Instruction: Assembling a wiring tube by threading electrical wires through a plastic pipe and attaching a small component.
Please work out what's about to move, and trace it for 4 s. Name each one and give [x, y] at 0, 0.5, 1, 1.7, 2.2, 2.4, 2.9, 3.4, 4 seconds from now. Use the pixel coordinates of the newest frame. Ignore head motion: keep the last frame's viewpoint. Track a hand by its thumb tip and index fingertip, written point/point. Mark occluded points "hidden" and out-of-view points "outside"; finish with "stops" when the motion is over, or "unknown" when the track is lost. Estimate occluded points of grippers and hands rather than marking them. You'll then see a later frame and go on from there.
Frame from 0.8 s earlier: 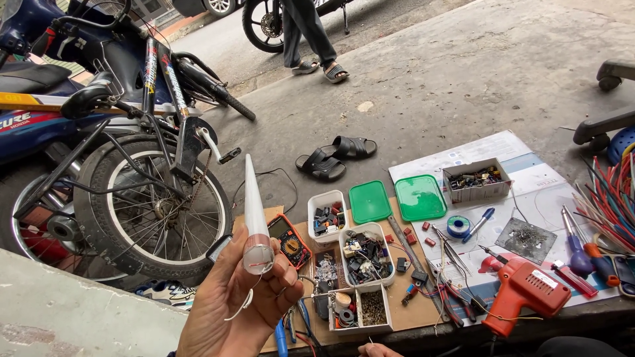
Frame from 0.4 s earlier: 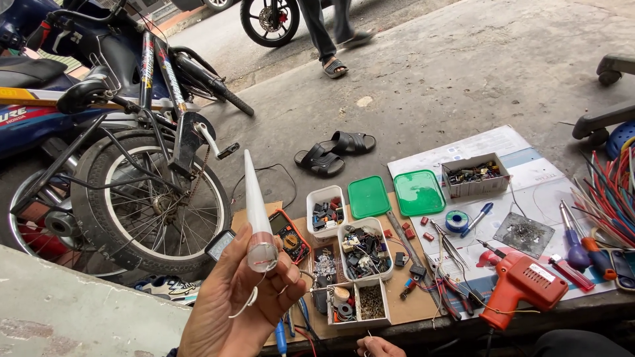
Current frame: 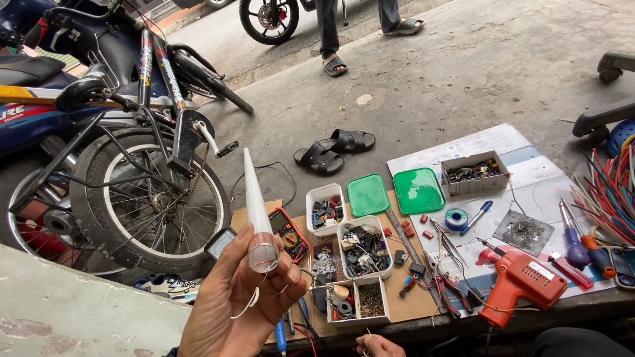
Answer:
long white plastic tube with copper-coloured end: [256, 207] [257, 208] [272, 215] [293, 225] [286, 228] [287, 231] [291, 233] [292, 236] [294, 237]
short curled white wire: [367, 339] [368, 340] [368, 345] [395, 307] [381, 323] [385, 326] hidden hidden [382, 320]
left hand: [247, 226]/[278, 242] [249, 226]/[277, 245] [280, 240]/[301, 255] [338, 283]/[347, 281] [343, 295]/[353, 298] stops
right hand: [366, 336]/[356, 340] [367, 335]/[357, 340] [366, 333]/[357, 339] [382, 309]/[376, 304] [363, 320]/[369, 329] [370, 321]/[371, 328] [372, 315]/[377, 331] [370, 315]/[374, 330] [367, 320]/[362, 321]

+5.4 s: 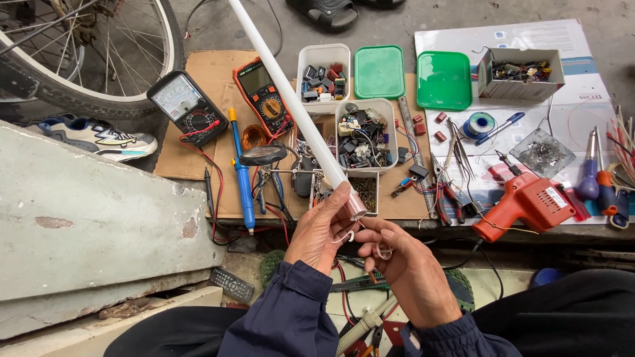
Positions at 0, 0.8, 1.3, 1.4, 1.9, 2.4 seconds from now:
long white plastic tube with copper-coloured end: [294, 103] [297, 90] [289, 85] [289, 81] [295, 99] [300, 103]
left hand: [342, 191]/[351, 192] [356, 185]/[363, 191] [358, 197]/[358, 205] [358, 197]/[359, 205] [353, 206]/[352, 212] [306, 248]/[330, 281]
right hand: [384, 229]/[361, 220] [370, 242]/[364, 234] [388, 241]/[383, 235] [399, 237]/[383, 230] [409, 229]/[388, 223] [403, 229]/[378, 220]

